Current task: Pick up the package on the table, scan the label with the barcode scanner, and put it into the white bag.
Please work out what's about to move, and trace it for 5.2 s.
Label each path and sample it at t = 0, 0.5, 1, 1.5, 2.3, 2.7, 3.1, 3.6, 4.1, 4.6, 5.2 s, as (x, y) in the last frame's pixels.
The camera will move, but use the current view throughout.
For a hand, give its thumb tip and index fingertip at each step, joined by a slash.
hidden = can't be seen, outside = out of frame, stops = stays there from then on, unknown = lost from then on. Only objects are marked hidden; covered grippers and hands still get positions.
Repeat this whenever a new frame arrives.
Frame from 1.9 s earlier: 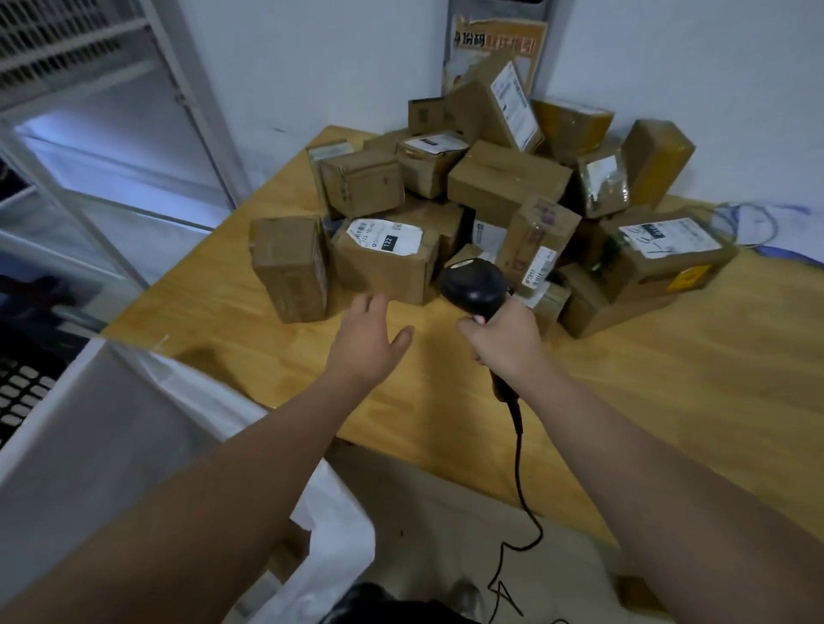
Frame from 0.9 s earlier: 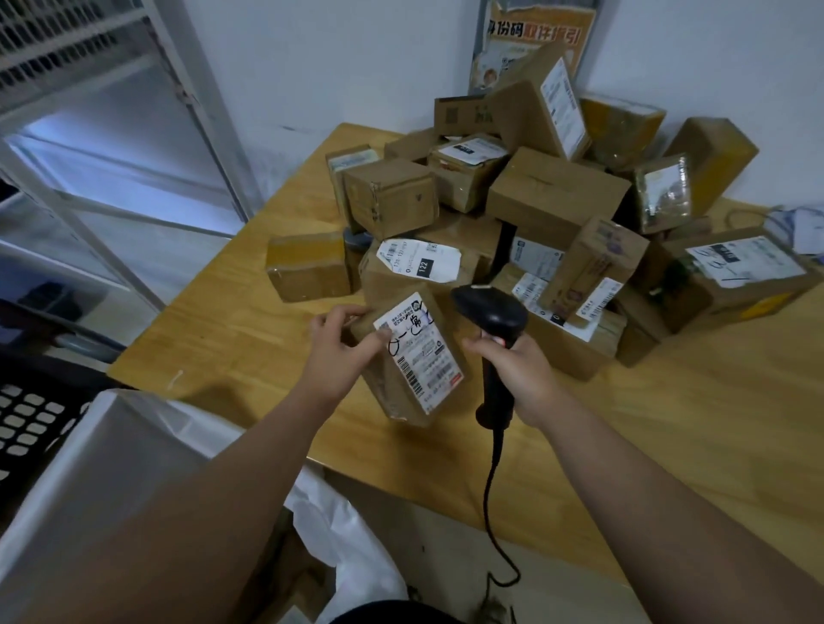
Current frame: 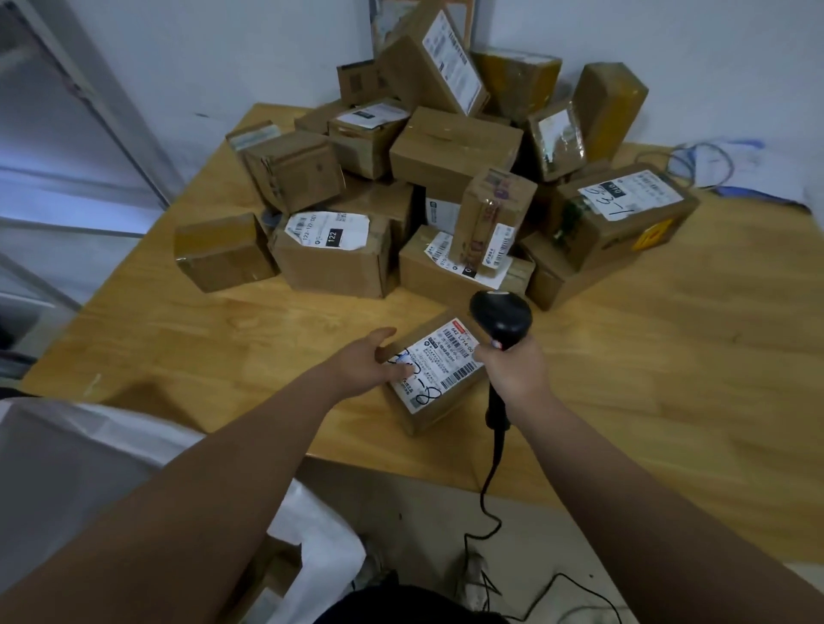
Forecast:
black handheld barcode scanner: (501, 327) (491, 368) (524, 358) (505, 343) (504, 337) (490, 345) (362, 429) (164, 572) (208, 573) (197, 574) (346, 435)
cardboard box with red-logo handwritten label: (435, 368) (446, 383) (453, 344) (432, 322) (435, 316) (419, 331) (298, 425) outside outside outside hidden
left hand: (416, 370)/(393, 327) (432, 349)/(394, 301) (434, 309)/(421, 288) (411, 295)/(394, 274) (413, 289)/(396, 268) (396, 307)/(375, 289) (267, 413)/(244, 397) outside/(58, 605) outside (163, 615)/(151, 604) (239, 483)/(226, 454)
right hand: (475, 347)/(483, 346) (486, 404)/(493, 400) (498, 373)/(506, 367) (484, 358)/(489, 375) (484, 358)/(488, 370) (465, 365)/(475, 381) (344, 463)/(352, 466) (150, 612)/(165, 615) (197, 597)/(210, 592) (187, 600)/(203, 582) (336, 462)/(349, 444)

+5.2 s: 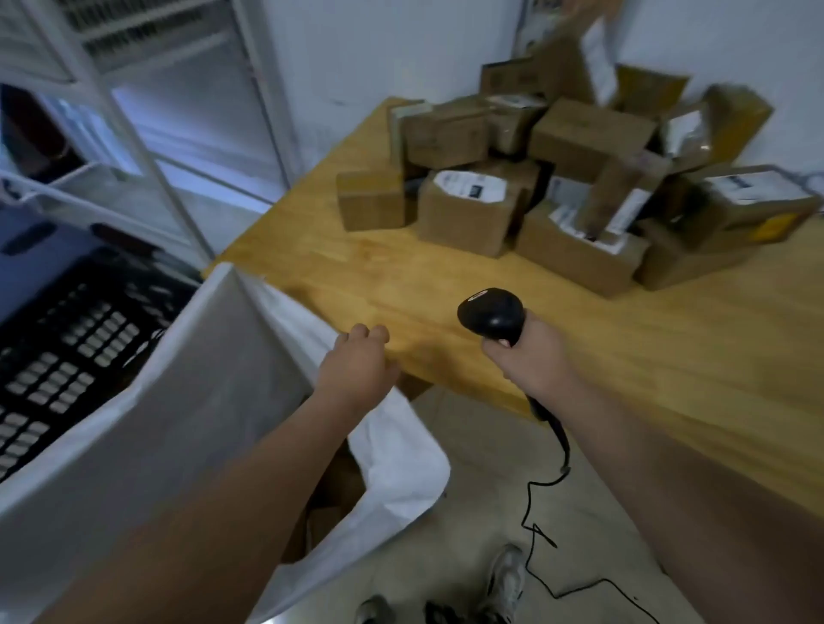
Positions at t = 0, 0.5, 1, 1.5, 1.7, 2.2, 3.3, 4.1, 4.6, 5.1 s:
black handheld barcode scanner: (496, 323) (733, 242) (732, 192) (731, 201) (731, 189) (691, 176) (672, 236) (674, 240) (666, 244) (517, 311)
small cardboard box with printed tape, label 150: (622, 196) (622, 196) (628, 185) (611, 183) (633, 181) (610, 248) (563, 207) (557, 208) (567, 215) (441, 293)
left hand: (396, 352)/(382, 333) (593, 260)/(573, 239) (670, 180)/(632, 130) (614, 177)/(561, 153) (637, 181)/(592, 174) (634, 225)/(621, 191) (570, 227)/(542, 178) (562, 230)/(539, 181) (591, 236)/(548, 196) (456, 311)/(404, 291)
right hand: (484, 343)/(495, 332) (713, 248)/(722, 247) (709, 196)/(714, 198) (698, 185)/(694, 195) (687, 172)/(676, 179) (650, 204)/(641, 187) (642, 247)/(647, 260) (644, 261)/(659, 275) (632, 264)/(649, 281) (494, 339)/(510, 343)

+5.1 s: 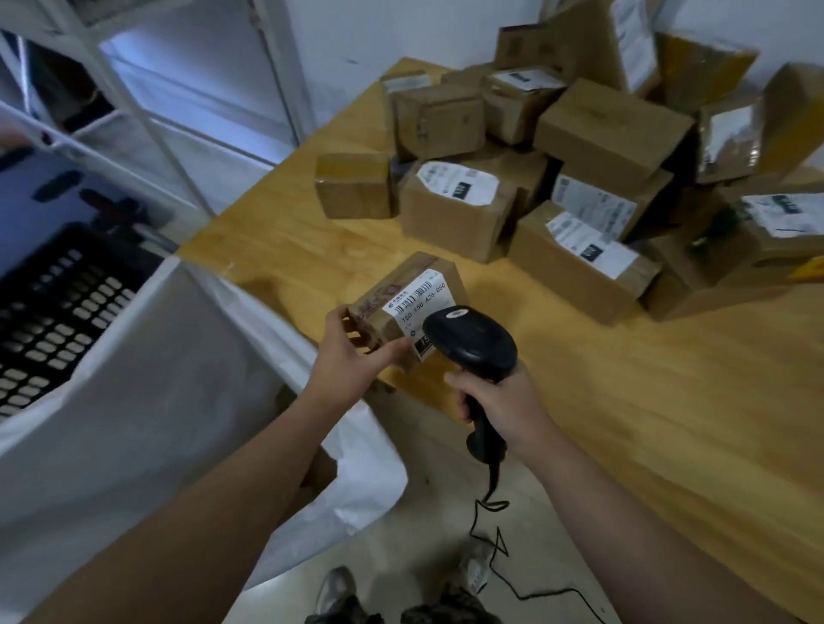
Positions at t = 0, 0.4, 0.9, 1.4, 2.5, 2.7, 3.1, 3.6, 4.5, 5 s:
black handheld barcode scanner: (475, 351) (328, 438) (298, 434) (298, 437) (602, 319) (658, 309) (675, 272) (630, 268) (634, 289) (638, 282)
small cardboard box with printed tape, label 150: (408, 308) (246, 446) (258, 432) (258, 437) hidden hidden hidden hidden hidden hidden
long cardboard box with label 010: (582, 261) (582, 261) (582, 261) (582, 261) (582, 261) (582, 261) (581, 255) (570, 281) (574, 308) (577, 309)
left hand: (410, 339)/(361, 306) (244, 476)/(207, 462) (272, 448)/(232, 440) (268, 439)/(241, 426) (481, 305)/(465, 257) (529, 290)/(512, 250) (571, 243)/(546, 226) (564, 237)/(539, 220) (564, 244)/(556, 229) (567, 246)/(556, 231)
right hand: (445, 377)/(458, 389) (313, 467)/(318, 471) (283, 452)/(292, 443) (285, 453)/(295, 445) (574, 337)/(586, 330) (628, 322)/(637, 320) (649, 294)/(665, 294) (610, 290)/(619, 282) (612, 308)/(624, 307) (617, 302)/(628, 305)

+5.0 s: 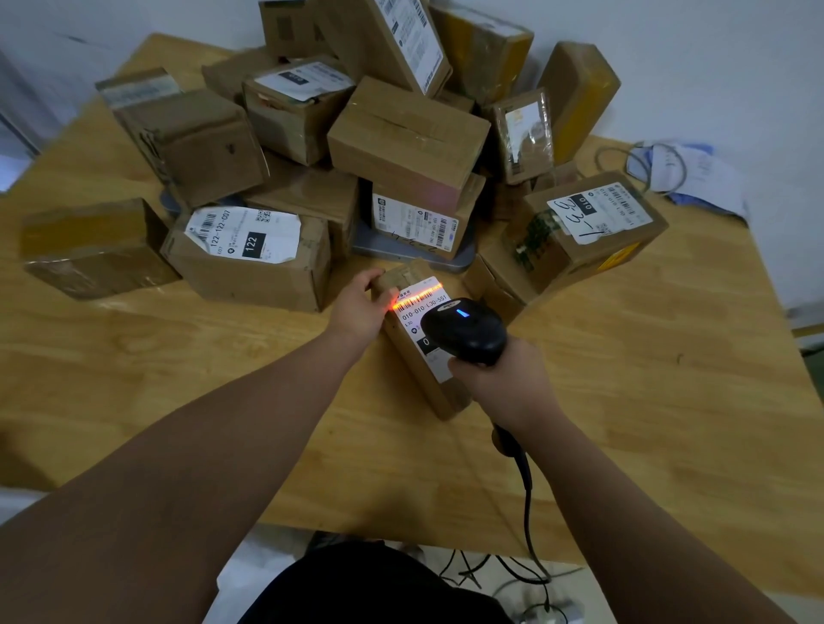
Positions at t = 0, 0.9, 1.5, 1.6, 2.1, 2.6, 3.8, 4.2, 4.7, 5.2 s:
black handheld barcode scanner: (467, 338) (467, 426) outside outside outside outside (361, 307) (323, 244) (327, 274) (415, 305)
long cardboard box with label 010: (426, 338) (398, 410) outside outside outside outside hidden hidden hidden hidden
cardboard box with label 122: (249, 255) (249, 255) (249, 255) (249, 255) (249, 255) (249, 255) (249, 255) (255, 255) (303, 295) (385, 335)
left hand: (395, 288)/(381, 267) (392, 433)/(353, 405) outside outside outside outside (228, 360)/(201, 328) (220, 234)/(161, 231) (246, 269)/(232, 239) (341, 320)/(348, 279)
right hand: (453, 364)/(463, 369) (434, 445)/(439, 442) outside outside outside outside (345, 336)/(354, 340) (304, 270)/(316, 260) (313, 301)/(314, 269) (409, 346)/(414, 329)

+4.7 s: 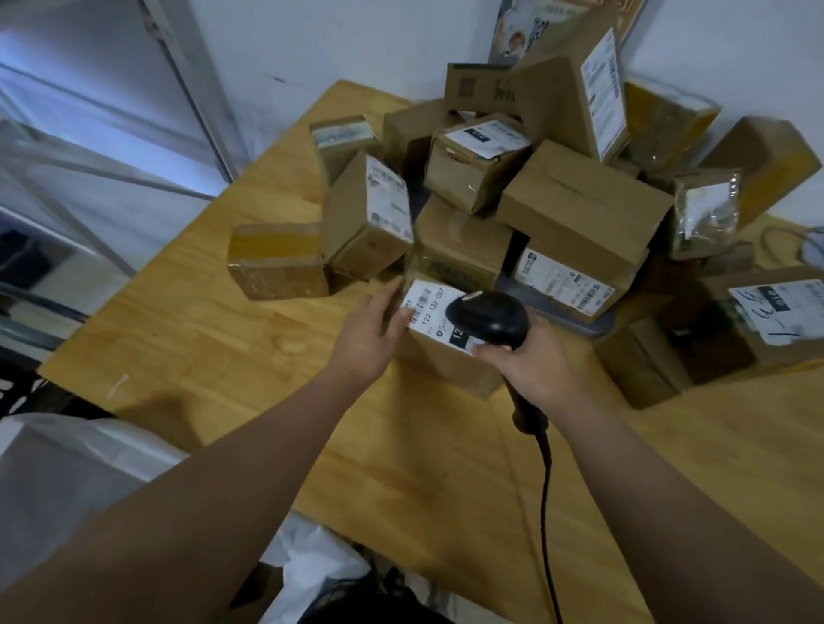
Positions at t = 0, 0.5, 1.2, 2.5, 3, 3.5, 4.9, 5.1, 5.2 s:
black handheld barcode scanner: (491, 325) (584, 378) (587, 366) (585, 393) (548, 434) (245, 595) (174, 600) (181, 588) (187, 589)
cardboard box with label 122: (447, 335) (523, 395) (529, 395) (529, 400) (477, 470) outside outside outside outside
left hand: (409, 304)/(397, 273) (488, 370)/(497, 330) (477, 366)/(496, 328) (473, 371)/(466, 342) (426, 426)/(400, 373) outside/(76, 578) outside/(128, 606) (133, 611)/(134, 598) (136, 608)/(133, 592)
right hand: (469, 347)/(481, 320) (567, 418)/(579, 402) (594, 404)/(617, 403) (571, 442)/(576, 385) (518, 482)/(519, 426) outside outside/(172, 621) (176, 617)/(183, 605) (184, 614)/(187, 613)

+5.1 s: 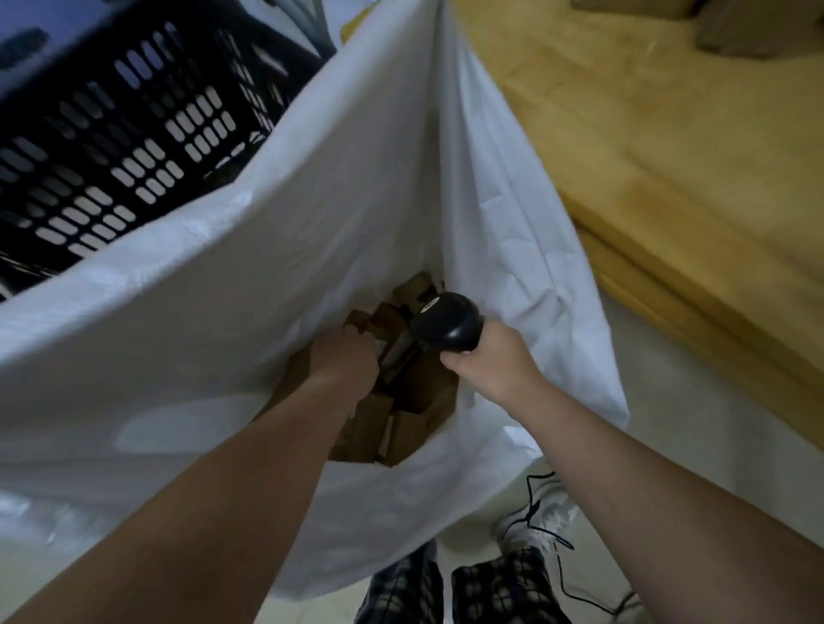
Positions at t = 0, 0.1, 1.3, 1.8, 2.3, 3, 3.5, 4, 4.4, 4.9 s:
black handheld barcode scanner: (449, 327) (473, 322) outside outside outside outside outside outside outside outside
small cardboard box with white barcode label: (760, 26) (760, 26) (760, 26) outside outside outside outside outside outside outside
left hand: (367, 347)/(361, 340) (383, 339)/(374, 327) outside outside outside outside outside outside outside outside
right hand: (440, 353)/(450, 344) (462, 348)/(474, 345) outside outside outside outside outside outside outside outside

